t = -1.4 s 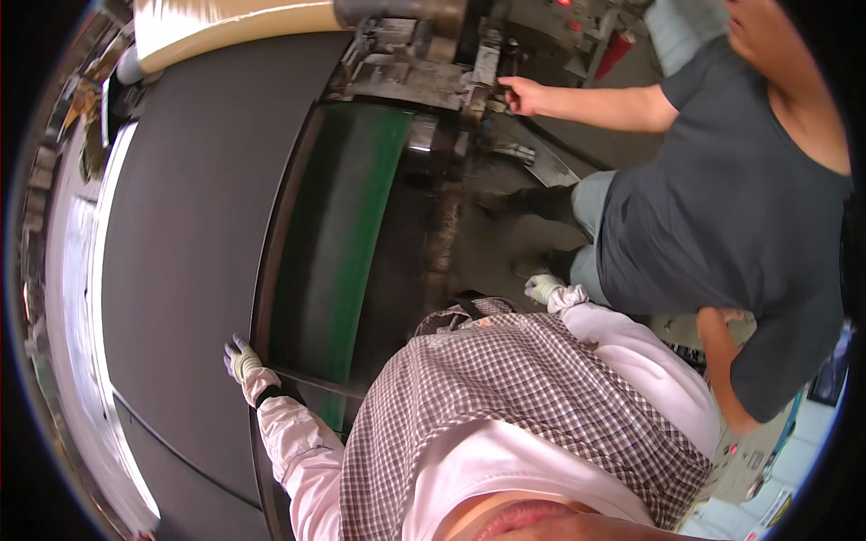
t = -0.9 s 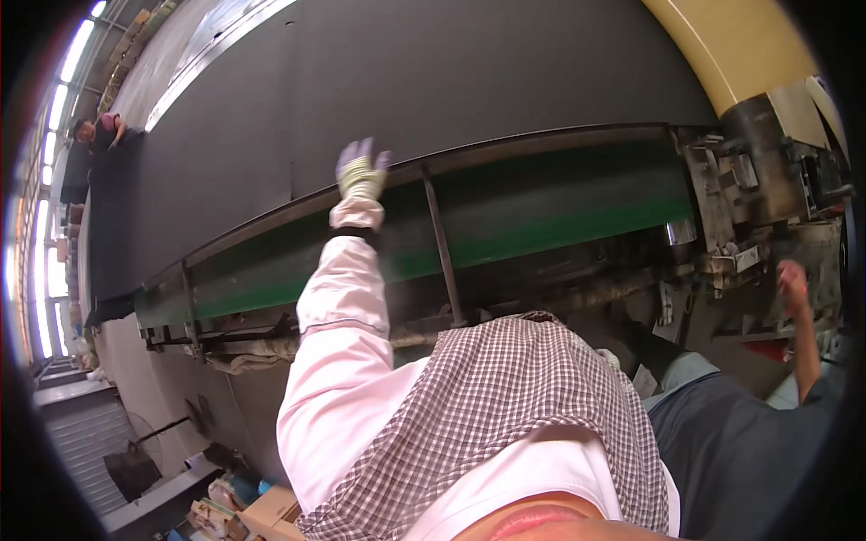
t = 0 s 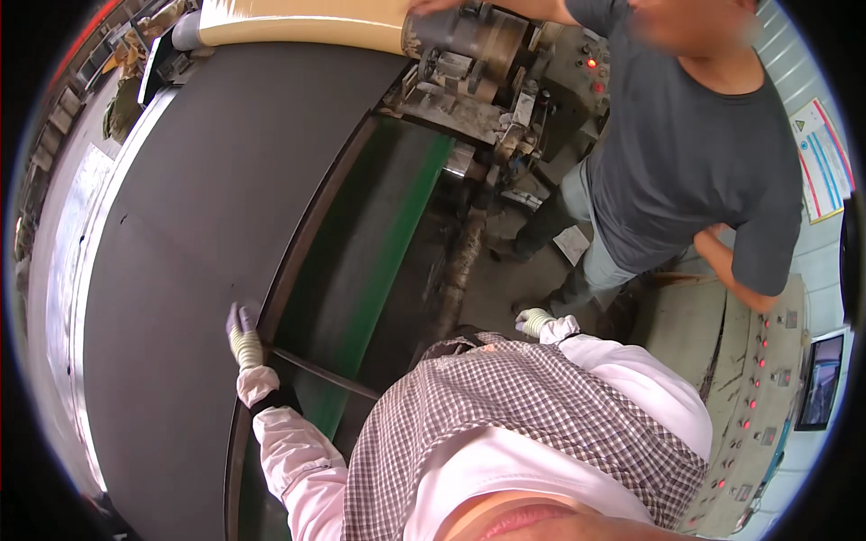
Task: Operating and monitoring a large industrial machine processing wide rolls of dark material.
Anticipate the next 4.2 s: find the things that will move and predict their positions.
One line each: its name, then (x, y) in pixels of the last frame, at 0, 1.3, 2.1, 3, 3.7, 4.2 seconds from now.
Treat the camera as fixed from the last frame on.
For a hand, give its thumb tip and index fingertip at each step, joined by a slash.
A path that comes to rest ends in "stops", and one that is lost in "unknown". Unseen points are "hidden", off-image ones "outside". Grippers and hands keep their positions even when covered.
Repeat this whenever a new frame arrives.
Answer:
dark gray sheet: (156, 392) (208, 246) (226, 193) (253, 134) (282, 118) (314, 50)
dark gray sheet: hidden (136, 520) (136, 520) (136, 520) (170, 424) (160, 390)
left hand: (243, 311)/(235, 303) (238, 314)/(222, 314) (240, 328)/(231, 326) (244, 339)/(228, 341) (223, 325)/(201, 323) (216, 400)/(201, 413)
right hand: (517, 327)/(518, 323) (521, 320)/(523, 316) (522, 257)/(522, 243) (485, 62)/(516, 31) (576, 138)/(577, 106) (554, 117)/(559, 89)

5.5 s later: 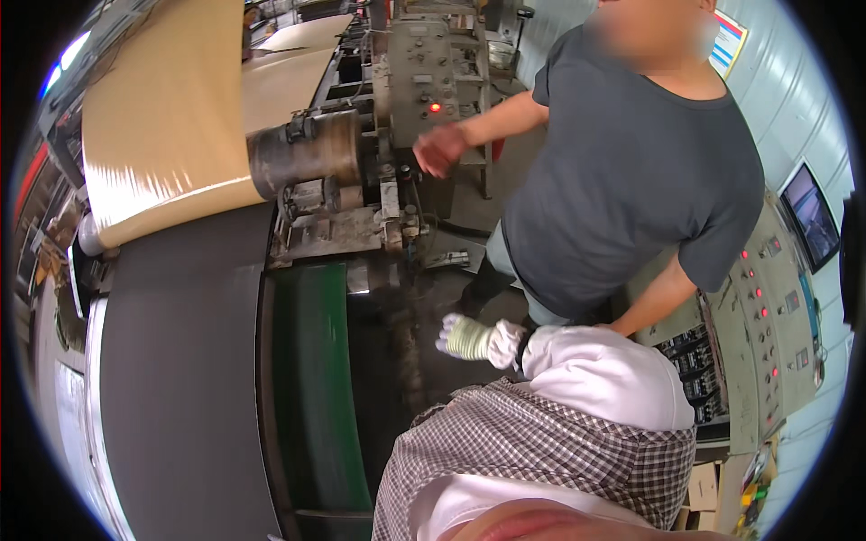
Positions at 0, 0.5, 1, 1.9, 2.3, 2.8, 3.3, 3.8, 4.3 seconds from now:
dark gray sheet: (183, 406) (178, 430) (184, 436) (251, 451) (186, 311) stops
dark gray sheet: hidden hidden hidden hidden hidden hidden outside (207, 482) (179, 455)
left hand: (271, 536)/(263, 539) (263, 498)/(253, 501) (269, 486)/(255, 486) outside outside outside (278, 528)/(269, 531) (265, 445)/(254, 451) (254, 487)/(242, 495)
right hand: (447, 351)/(449, 347) (459, 366)/(458, 360) (468, 365)/(465, 360) (482, 249)/(480, 244) (490, 299)/(489, 293) (468, 362)/(468, 355) (477, 382)/(478, 375) (505, 376)/(504, 370) (500, 369)/(500, 363)

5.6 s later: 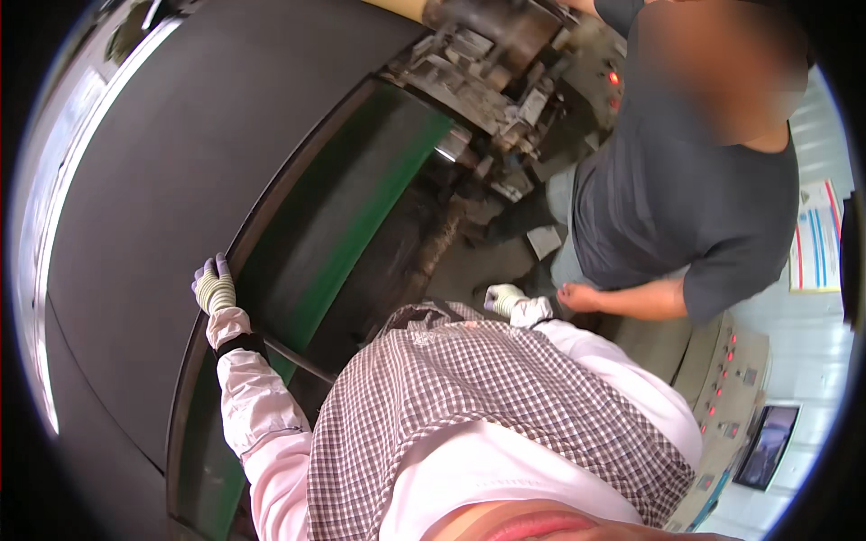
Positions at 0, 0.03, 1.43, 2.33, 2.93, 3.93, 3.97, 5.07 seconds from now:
dark gray sheet: (183, 162) (189, 158) (239, 78) (239, 78) (239, 78) hidden hidden hidden
dark gray sheet: (101, 460) (101, 460) (111, 317) (155, 225) (216, 138) (199, 133) (206, 130) (200, 117)
left hand: (217, 260)/(208, 263) (221, 256)/(211, 257) (195, 286)/(179, 280) (176, 338)/(168, 340) (229, 234)/(218, 235) (204, 272)/(192, 268) (199, 275)/(186, 272) (204, 286)/(186, 281)
right hand: (486, 307)/(490, 302) (487, 307)/(491, 303) (488, 308)/(489, 303) (497, 309)/(497, 304) (495, 316)/(494, 309) (497, 254)/(493, 244) (498, 258)/(494, 248) (508, 217)/(503, 210)

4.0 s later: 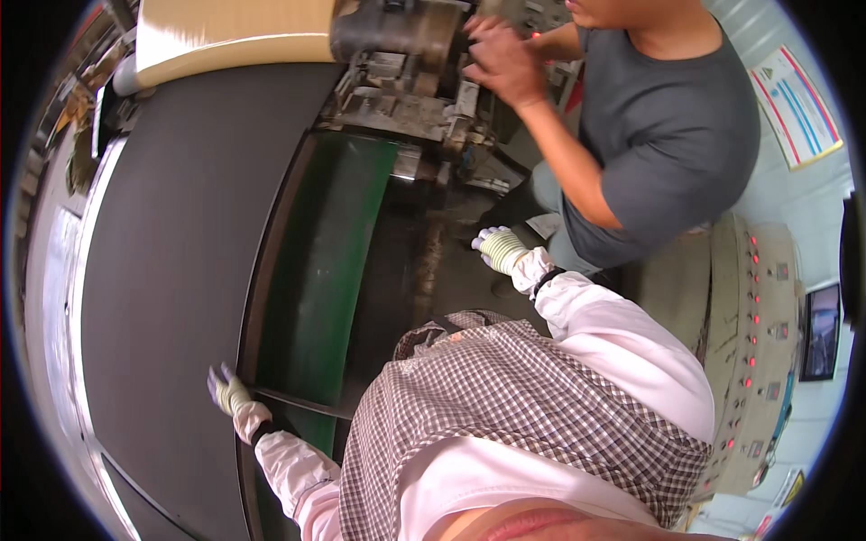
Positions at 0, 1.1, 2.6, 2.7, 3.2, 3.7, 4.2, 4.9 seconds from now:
dark gray sheet: (176, 243) (166, 235) (144, 203) (144, 203) (144, 203) hidden hidden hidden
dark gray sheet: (149, 521) (149, 521) (168, 512) (159, 509) (155, 441) (151, 430) (141, 418) (121, 388)
left hand: (223, 367)/(211, 368) (231, 376)/(214, 376) (232, 451)/(230, 453) (228, 438)/(225, 439) (224, 391)/(211, 388) (226, 449)/(222, 450) (224, 463)/(218, 470) (230, 398)/(225, 395)
right hand: (488, 256)/(481, 248) (482, 214)/(475, 209) (495, 339)/(490, 328) (482, 334)/(480, 325) (491, 329)/(489, 319) (486, 342)/(484, 331) stops

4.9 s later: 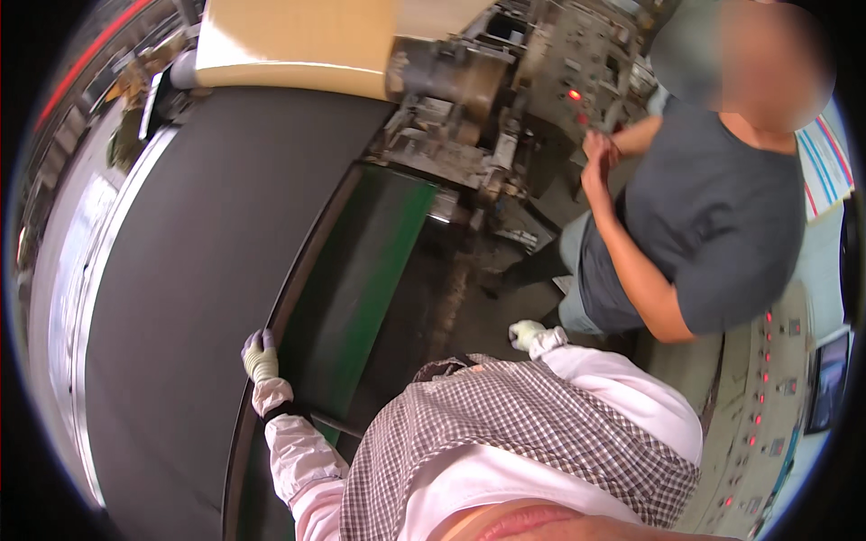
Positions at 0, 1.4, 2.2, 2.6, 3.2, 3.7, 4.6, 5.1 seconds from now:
dark gray sheet: (210, 230) (287, 115) (287, 115) (287, 115) hidden hidden hidden hidden
dark gray sheet: (149, 480) (140, 441) (172, 313) (178, 266) (168, 317) (178, 292) (192, 295) (226, 282)
left hand: (267, 332)/(261, 331) (250, 349)/(230, 345) (267, 327)/(253, 328) (293, 279)/(279, 274) (243, 395)/(233, 394) (229, 432)/(223, 435) (248, 401)/(228, 403) (243, 426)/(230, 422)

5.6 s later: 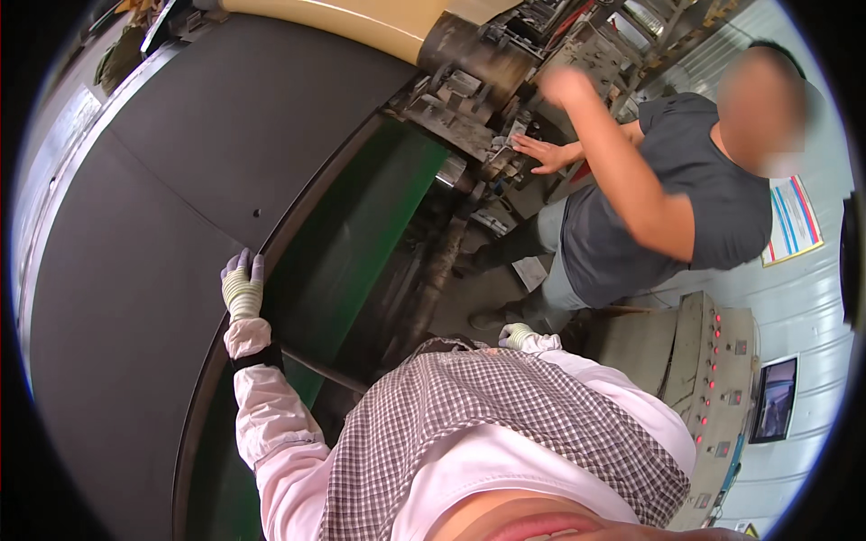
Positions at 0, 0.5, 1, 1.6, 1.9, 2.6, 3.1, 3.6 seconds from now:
dark gray sheet: (122, 325) (154, 265) (207, 187) (228, 159) (203, 172) (199, 190) (189, 179) (230, 144)
left hand: (257, 262)/(241, 255) (171, 375)/(159, 374) (219, 283)/(204, 287) (192, 315)/(172, 321) (190, 340)/(178, 342) (205, 329)/(194, 326) (175, 400)/(158, 407) (202, 334)/(183, 333)
right hand: (499, 345)/(502, 339) (480, 341)/(480, 334) (488, 346)/(489, 341) (494, 343)/(495, 338) (489, 337)/(491, 332) (488, 332)/(488, 327) (481, 326)/(480, 321) (481, 331)/(480, 325)

